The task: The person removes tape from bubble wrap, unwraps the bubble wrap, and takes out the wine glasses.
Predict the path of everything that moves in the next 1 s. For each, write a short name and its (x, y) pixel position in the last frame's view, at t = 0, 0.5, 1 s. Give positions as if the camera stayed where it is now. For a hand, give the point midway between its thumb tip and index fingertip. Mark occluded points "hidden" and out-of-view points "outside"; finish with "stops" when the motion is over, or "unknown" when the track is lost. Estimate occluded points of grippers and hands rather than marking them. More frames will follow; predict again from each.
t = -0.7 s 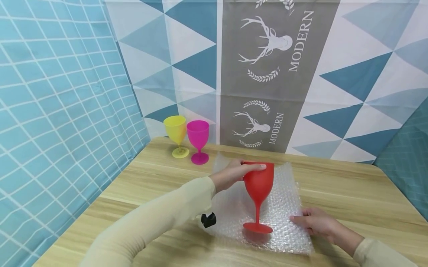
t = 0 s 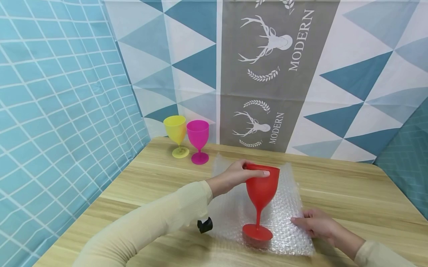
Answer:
red plastic wine glass: (261, 195) (260, 193) (251, 188)
left hand: (261, 172) (260, 170) (251, 167)

